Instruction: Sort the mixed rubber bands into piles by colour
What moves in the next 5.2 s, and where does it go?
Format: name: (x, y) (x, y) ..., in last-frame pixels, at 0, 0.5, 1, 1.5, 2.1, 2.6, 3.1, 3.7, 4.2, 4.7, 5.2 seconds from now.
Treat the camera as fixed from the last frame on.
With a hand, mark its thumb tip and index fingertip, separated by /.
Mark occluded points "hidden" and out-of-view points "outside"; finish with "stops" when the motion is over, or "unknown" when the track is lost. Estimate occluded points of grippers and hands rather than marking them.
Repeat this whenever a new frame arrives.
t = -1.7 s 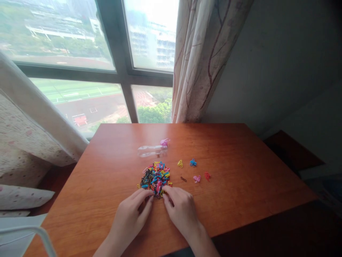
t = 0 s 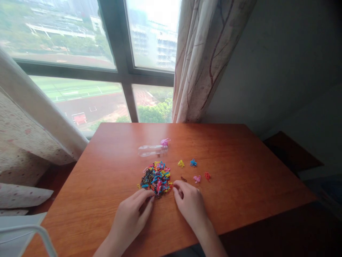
red rubber band: (166, 196) (168, 196) (175, 196) (208, 177) hidden hidden hidden hidden hidden hidden hidden
blue rubber band: hidden hidden hidden hidden hidden (152, 191) (151, 192) (196, 163) (194, 161) hidden hidden
left hand: (152, 200)/(156, 198) (151, 200)/(156, 197) (151, 200)/(156, 197) (151, 200)/(155, 197) (149, 198)/(152, 193) (149, 196)/(151, 194) (150, 195)/(150, 197) (191, 164)/(192, 166) (194, 161)/(192, 155) (174, 170)/(176, 171) (147, 202)/(152, 199)
right hand: (178, 188)/(174, 188) (175, 195)/(172, 200) (179, 195)/(177, 200) (210, 179)/(209, 181) (187, 188)/(184, 191) (175, 196)/(172, 199) (175, 195)/(172, 199) (175, 195)/(172, 198) (176, 195)/(172, 198) (175, 197)/(171, 200) (161, 208)/(162, 210)

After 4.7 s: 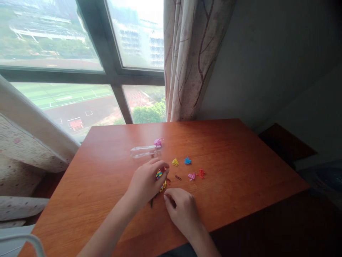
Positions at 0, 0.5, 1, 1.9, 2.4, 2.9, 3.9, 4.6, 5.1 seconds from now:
brown rubber band: (151, 203) (151, 203) (150, 203) (169, 186) (176, 179) hidden hidden hidden hidden
brown rubber band: (168, 180) (168, 180) (168, 180) (168, 180) (168, 180) (168, 183) (178, 179) hidden hidden
left hand: (166, 170)/(169, 171) (140, 204)/(145, 201) stops
right hand: (169, 196)/(166, 200) (155, 208)/(157, 211) (159, 205)/(157, 211) (176, 190)/(174, 194) (181, 183)/(179, 188) (172, 187)/(168, 186) (168, 194)/(166, 195) (167, 192)/(165, 196) (156, 205)/(153, 208)

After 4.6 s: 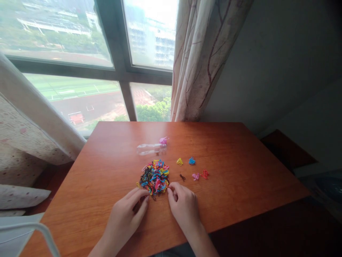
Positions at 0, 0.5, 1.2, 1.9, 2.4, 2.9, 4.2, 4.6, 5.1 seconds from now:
brown rubber band: (154, 198) (154, 198) (170, 191) (182, 178) hidden hidden hidden hidden hidden
red rubber band: hidden hidden hidden hidden hidden hidden (194, 180) (205, 175) (205, 173)
right hand: (172, 190)/(170, 193) (160, 202)/(158, 205) (174, 195)/(171, 198) (182, 182)/(181, 187) (174, 192)/(170, 197) (174, 192)/(171, 199) (194, 184)/(190, 182) (208, 177)/(207, 176) (206, 180)/(202, 176)

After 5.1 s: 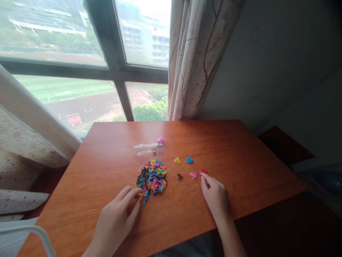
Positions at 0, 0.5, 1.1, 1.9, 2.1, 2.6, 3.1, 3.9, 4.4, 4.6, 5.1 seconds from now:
dark brown rubber band: hidden hidden hidden hidden hidden (142, 195) (139, 196) (181, 175) (180, 176) hidden hidden
left hand: (140, 198)/(144, 194) (139, 199)/(143, 194) (139, 199)/(142, 195) (139, 198)/(141, 197) (140, 199)/(143, 197) (138, 197)/(141, 195) (136, 197)/(139, 198) (176, 175)/(177, 178) (170, 174)/(170, 175) (151, 183)/(152, 184) (142, 204)/(145, 205)
right hand: (204, 178)/(200, 175) (199, 179)/(193, 176) (199, 179)/(193, 175) (171, 197)/(164, 195) (171, 197)/(163, 196) (171, 197)/(164, 197) (171, 197)/(163, 197) (173, 198)/(170, 207) (171, 198)/(164, 199) stops

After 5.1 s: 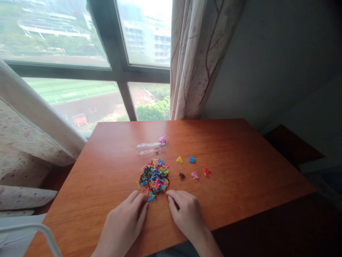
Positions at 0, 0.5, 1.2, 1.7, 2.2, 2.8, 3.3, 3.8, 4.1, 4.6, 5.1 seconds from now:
blue rubber band: (150, 196) (146, 196) (158, 198) (183, 165) (191, 157) hidden hidden hidden hidden hidden hidden
blue rubber band: (151, 199) (149, 196) (162, 197) (166, 193) (166, 193) (189, 172) (194, 160) (193, 160) hidden hidden hidden
left hand: (144, 203)/(148, 203) (139, 200)/(141, 201) (154, 200)/(156, 204) (176, 165)/(178, 167) (190, 158)/(189, 152) (163, 184)/(167, 185) (146, 206)/(151, 204) (146, 205)/(151, 205) (145, 206)/(150, 205) (147, 200)/(151, 199) (146, 194)/(149, 194)
right hand: (173, 197)/(165, 196) (172, 197)/(165, 197) (166, 199)/(161, 197) (171, 197)/(165, 196) (170, 198)/(166, 200) (190, 176)/(188, 178) (196, 161)/(196, 164) (198, 160)/(197, 162) (199, 160)/(197, 161) (179, 189)/(174, 193) (174, 195)/(169, 199)

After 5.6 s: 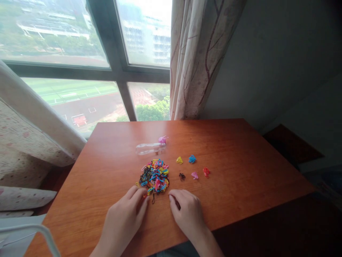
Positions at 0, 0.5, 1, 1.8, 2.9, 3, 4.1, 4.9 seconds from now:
yellow rubber band: hidden hidden hidden hidden (169, 188) (174, 182) hidden hidden
orange-red rubber band: hidden hidden hidden hidden (153, 194) (153, 194) (158, 200) (160, 201)
left hand: (146, 197)/(147, 195) (143, 199)/(145, 194) (141, 197)/(143, 198) (147, 198)/(148, 198) (150, 198)/(151, 200) (150, 198)/(151, 200) (151, 205)/(156, 206) (153, 204)/(158, 206)
right hand: (174, 196)/(170, 200) (174, 197)/(169, 200) (174, 197)/(170, 201) (168, 200)/(163, 198) (176, 192)/(171, 193) (179, 186)/(175, 187) (168, 200)/(162, 194) (167, 202)/(162, 202)

